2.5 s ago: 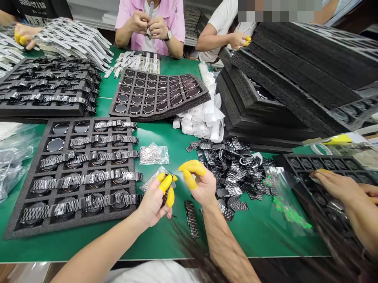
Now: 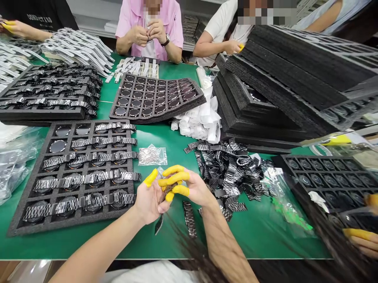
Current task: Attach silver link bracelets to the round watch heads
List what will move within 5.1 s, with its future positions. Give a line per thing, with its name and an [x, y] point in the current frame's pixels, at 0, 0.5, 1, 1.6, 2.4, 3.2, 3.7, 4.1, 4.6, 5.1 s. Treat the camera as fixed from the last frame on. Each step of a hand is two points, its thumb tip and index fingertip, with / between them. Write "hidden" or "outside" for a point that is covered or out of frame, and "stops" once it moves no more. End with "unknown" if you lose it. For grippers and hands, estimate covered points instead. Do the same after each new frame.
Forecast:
dark silver link bracelet: [167, 191] [177, 211] [201, 196] [176, 183] [165, 192] [167, 192] [166, 198] stops
round black watch head: [83, 130] [83, 130] [83, 131] [134, 141] [158, 172] [162, 172] stops
left hand: [161, 168]/[177, 181] [174, 190]/[180, 187] [87, 134]/[83, 131] [133, 136]/[129, 136] [146, 179]/[169, 167] [147, 180]/[169, 167] [162, 181]/[175, 169] [164, 183]/[174, 172] [164, 185]/[177, 173] [164, 187]/[177, 173]
right hand: [174, 188]/[166, 184] [199, 196]/[192, 197] [229, 174]/[212, 180] [177, 173]/[170, 181] [159, 178]/[160, 192] [161, 177]/[162, 191] [167, 173]/[163, 184] [166, 175]/[164, 187] stops

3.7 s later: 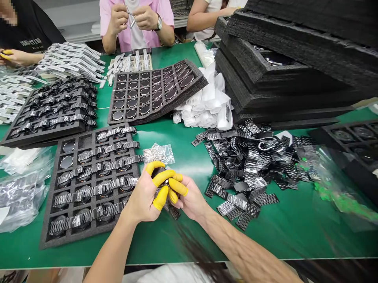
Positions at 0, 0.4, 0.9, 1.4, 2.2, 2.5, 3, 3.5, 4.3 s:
dark silver link bracelet: [172, 206] [172, 206] [172, 207] [172, 208] [171, 208] [171, 206] [174, 176] [144, 164] [168, 169]
round black watch head: [160, 177] [161, 180] [159, 179] [158, 178] [158, 179] [158, 182] [159, 183] [127, 178] [153, 183]
left hand: [166, 187]/[178, 172] [168, 190]/[178, 177] [168, 193]/[180, 177] [168, 194]/[180, 177] [168, 193]/[181, 179] [161, 180]/[164, 172] [172, 185]/[165, 174] [150, 168]/[149, 168] [160, 185]/[165, 163]
right hand: [169, 179]/[169, 189] [168, 181]/[169, 193] [170, 183]/[169, 191] [169, 184]/[169, 193] [168, 185]/[168, 194] [171, 180]/[163, 182] [171, 173]/[171, 171] [175, 182]/[173, 180] [181, 170]/[184, 173]

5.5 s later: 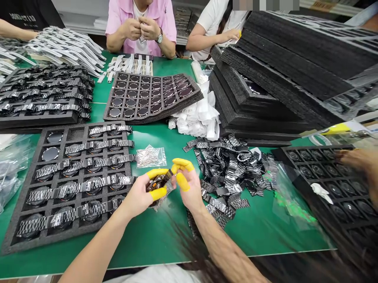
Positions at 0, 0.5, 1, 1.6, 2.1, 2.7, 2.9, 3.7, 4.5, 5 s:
dark silver link bracelet: [165, 180] [162, 188] [160, 187] [160, 189] [161, 190] [165, 193] [168, 186] [130, 154] [88, 128] [89, 128]
round black watch head: [154, 186] [154, 186] [157, 179] [156, 176] [156, 178] [161, 179] [160, 180] [118, 152] [83, 131] [86, 130]
left hand: [169, 191]/[171, 175] [168, 191]/[169, 177] [146, 184]/[166, 169] [148, 183]/[167, 169] [161, 188]/[172, 176] [158, 182]/[158, 166] [153, 181]/[157, 176] [128, 150]/[120, 138] [73, 120]/[72, 119] [74, 121]/[72, 121]
right hand: [176, 173]/[173, 164] [171, 178]/[168, 176] [163, 186]/[158, 192] [163, 179]/[161, 188] [163, 180]/[162, 187] [158, 194]/[155, 172] [161, 188]/[157, 185] [169, 178]/[170, 169] [202, 179]/[194, 181] unknown

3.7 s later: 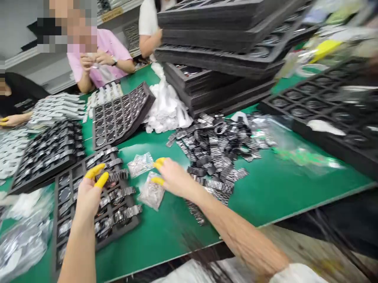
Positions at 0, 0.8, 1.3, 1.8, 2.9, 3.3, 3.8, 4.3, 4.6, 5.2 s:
dark silver link bracelet: [108, 175] [87, 165] [89, 164] [81, 171] stops
round black watch head: [98, 177] [85, 168] [87, 167] [80, 174] stops
dark silver link bracelet: hidden hidden hidden [187, 178] [127, 197] [141, 197] [142, 199] [143, 200] [143, 206] [147, 208]
left hand: [111, 171]/[105, 164] [75, 163]/[75, 163] [76, 164]/[76, 164] [87, 173]/[84, 170] [122, 184]/[137, 185] [139, 185]/[148, 188] [140, 185]/[153, 191] [139, 187]/[153, 194] [144, 192]/[160, 196] [71, 198]/[70, 198]
right hand: [155, 180]/[155, 172] [192, 168]/[186, 173] unknown

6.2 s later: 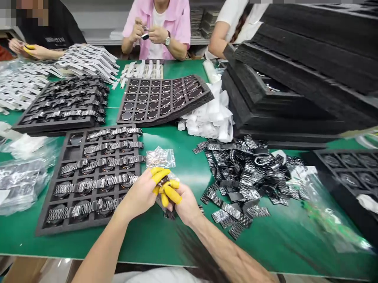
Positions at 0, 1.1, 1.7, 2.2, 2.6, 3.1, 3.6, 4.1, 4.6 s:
dark silver link bracelet: [169, 203] [171, 205] [170, 206] [178, 182] [143, 171] [145, 171] [164, 170] [171, 175] [171, 175]
round black watch head: [162, 180] [166, 180] [158, 183] [166, 187] [138, 166] [137, 167] [156, 178] [165, 182] [164, 181]
left hand: [155, 186]/[172, 175] [168, 189]/[179, 180] [163, 183]/[165, 177] unknown
right hand: [165, 186]/[162, 193] [168, 183]/[166, 193] [172, 181]/[163, 185] [173, 176]/[175, 176] [176, 178]/[175, 175] [173, 180]/[174, 183] [180, 173]/[182, 178] [179, 171]/[181, 175] [178, 170]/[182, 173]

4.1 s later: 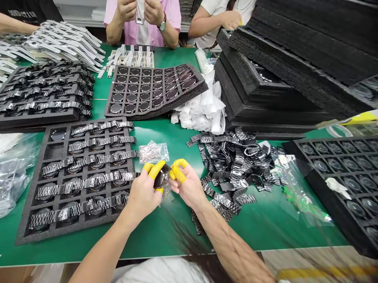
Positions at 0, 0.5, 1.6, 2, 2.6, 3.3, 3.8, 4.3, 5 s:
dark silver link bracelet: [165, 171] [165, 170] [153, 176] [162, 186] [163, 185] [163, 188] [165, 186] [176, 182] [32, 157]
round black watch head: [159, 179] [159, 179] [148, 175] [159, 180] [158, 175] [159, 179] [158, 174] [170, 187] [17, 154]
left hand: [154, 187]/[163, 163] [154, 186]/[164, 163] [154, 177]/[162, 164] [148, 185]/[169, 167] [151, 180]/[169, 165] [162, 182]/[170, 173] [159, 175]/[157, 162] [148, 185]/[154, 167] [47, 145]/[35, 134]
right hand: [173, 167]/[175, 170] [173, 165]/[176, 168] [179, 179]/[170, 188] [161, 186]/[161, 194] [165, 176]/[164, 187] [165, 177]/[165, 185] [152, 189]/[153, 171] [184, 182]/[172, 185] [185, 196]/[190, 194]

